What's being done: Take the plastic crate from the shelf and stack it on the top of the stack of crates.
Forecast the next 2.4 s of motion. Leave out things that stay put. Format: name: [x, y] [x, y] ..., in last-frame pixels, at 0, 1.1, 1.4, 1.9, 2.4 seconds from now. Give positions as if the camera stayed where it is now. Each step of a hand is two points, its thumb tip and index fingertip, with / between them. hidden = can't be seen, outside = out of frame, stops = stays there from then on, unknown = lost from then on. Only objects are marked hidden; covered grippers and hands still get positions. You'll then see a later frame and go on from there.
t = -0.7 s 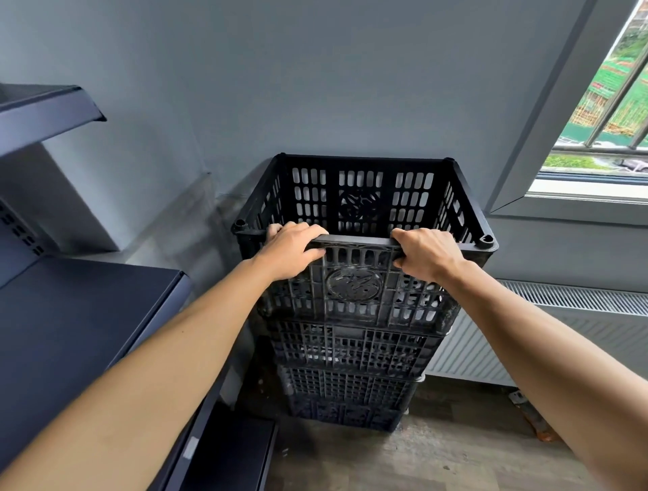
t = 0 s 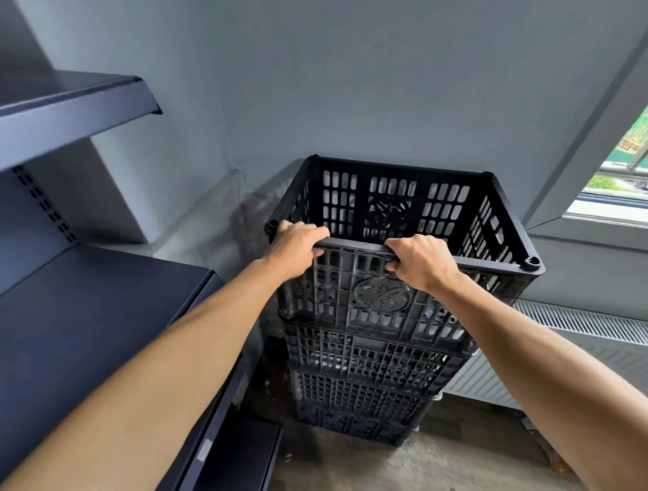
black plastic crate: [390, 251] [398, 263] [400, 263] stops
left hand: [318, 246]/[322, 240] [324, 262]/[329, 259] [336, 267]/[331, 255] [355, 266]/[337, 258] [359, 256]/[355, 262]
right hand: [388, 260]/[395, 253] [400, 278]/[408, 272] [398, 279]/[408, 269] [392, 282]/[408, 272] [414, 273]/[425, 273]

